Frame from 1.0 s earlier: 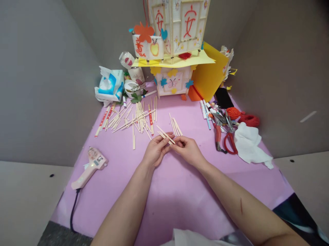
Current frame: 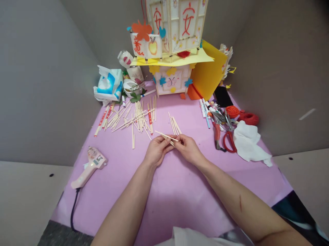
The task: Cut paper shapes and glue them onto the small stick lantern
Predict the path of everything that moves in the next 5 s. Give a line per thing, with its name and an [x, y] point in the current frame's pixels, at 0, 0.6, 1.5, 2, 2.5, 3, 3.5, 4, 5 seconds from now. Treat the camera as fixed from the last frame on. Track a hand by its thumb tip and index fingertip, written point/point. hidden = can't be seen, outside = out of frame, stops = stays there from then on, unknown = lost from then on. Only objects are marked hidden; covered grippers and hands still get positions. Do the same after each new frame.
small bunch of wooden sticks: [168, 137] [162, 134] [173, 145] [175, 145] [174, 145] [175, 144] [174, 146] [174, 149] [163, 179]
left hand: [172, 139]/[175, 137] [165, 134]/[166, 134] [177, 144]/[178, 144] [181, 144]/[180, 142] [180, 144]/[180, 142] [181, 143]/[179, 142] [178, 144]/[180, 143] [174, 142]/[183, 145] [171, 182]/[171, 169]
right hand: [175, 142]/[176, 145] [184, 134]/[184, 136] [177, 137]/[175, 139] [178, 138]/[175, 140] [178, 139]/[177, 141] [178, 139]/[177, 140] [179, 134]/[177, 137] [177, 138]/[178, 141] [170, 176]/[174, 183]

